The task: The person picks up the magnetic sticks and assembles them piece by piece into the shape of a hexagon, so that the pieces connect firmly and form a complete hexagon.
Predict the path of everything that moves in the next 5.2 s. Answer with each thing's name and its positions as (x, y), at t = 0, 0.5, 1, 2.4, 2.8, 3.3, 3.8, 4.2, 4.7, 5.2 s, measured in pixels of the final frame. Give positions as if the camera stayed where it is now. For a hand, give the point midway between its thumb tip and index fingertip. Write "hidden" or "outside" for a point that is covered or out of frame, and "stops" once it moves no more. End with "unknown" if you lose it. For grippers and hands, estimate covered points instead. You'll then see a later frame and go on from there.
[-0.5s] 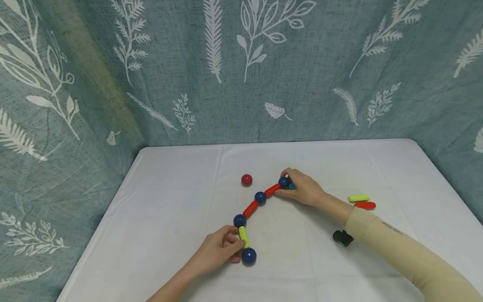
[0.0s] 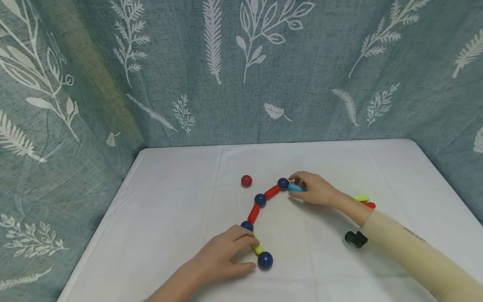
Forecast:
chain of magnetic sticks and balls: (260, 200) (257, 204) (250, 216) (253, 229) (253, 230) (252, 233) (252, 237) (248, 247) (246, 252) (246, 252)
yellow-green magnetic stick: (360, 198) (360, 198) (360, 198) (358, 198) (347, 196) (312, 196) (295, 194) (284, 197) (276, 198) (276, 199)
left hand: (248, 251) (268, 255) (276, 248) (276, 189) (275, 190) (272, 192) (270, 193) (263, 197) stops
right hand: (279, 186) (280, 186) (271, 188) (335, 195) (328, 196) (295, 196) (279, 194) (278, 196) (266, 188) (236, 177)

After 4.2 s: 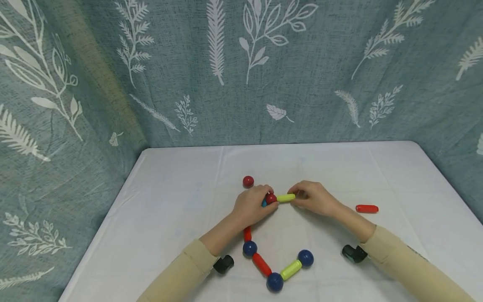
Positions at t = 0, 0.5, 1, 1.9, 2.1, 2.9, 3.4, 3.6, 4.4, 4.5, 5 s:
red magnetic ball: (248, 182) (248, 182) (248, 182) (280, 182) (291, 191) (294, 197) stops
red magnetic stick: (367, 209) (367, 209) (367, 209) (367, 209) (367, 209) (367, 209) (367, 209) (367, 209) (361, 206) (361, 206) (311, 202)
left hand: (265, 198) (264, 200) (264, 200) (264, 200) (264, 200) (265, 200) (265, 200) (266, 201) (282, 197) stops
right hand: (280, 197) (268, 189) (238, 177) (267, 181) (278, 189) (282, 196) stops

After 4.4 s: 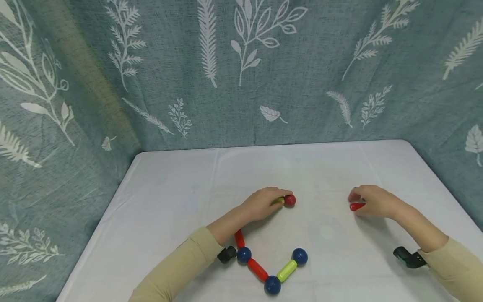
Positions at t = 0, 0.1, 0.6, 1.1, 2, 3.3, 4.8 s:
chain of magnetic sticks and balls: (244, 255) (244, 255) (243, 255) (243, 254) (246, 218) (272, 206) (280, 207)
yellow-green magnetic stick: (278, 200) (278, 200) (278, 200) (278, 201) (293, 189) (297, 194) (302, 196)
red magnetic ball: (290, 200) (290, 200) (290, 200) (289, 200) (308, 194) hidden (312, 204)
red magnetic stick: (354, 205) (353, 205) (305, 202) (302, 203) (318, 209) (299, 219) (305, 219)
left hand: (277, 198) (277, 198) (276, 197) (276, 198) (279, 248) (264, 191) (254, 202)

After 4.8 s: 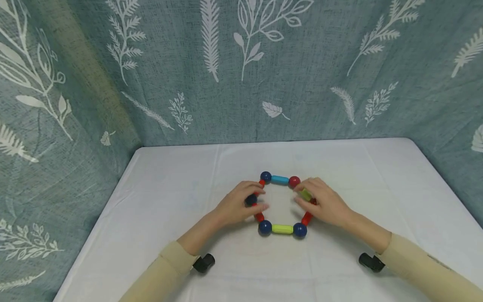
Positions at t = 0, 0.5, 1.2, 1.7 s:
yellow-green magnetic stick: (304, 194) (304, 183) stops
red magnetic ball: (314, 202) (316, 197) (319, 190) hidden
red magnetic stick: (307, 217) (311, 211) (313, 210) (312, 207)
left hand: (255, 200) (252, 185) stops
right hand: (283, 198) (285, 178) (295, 187) (295, 184)

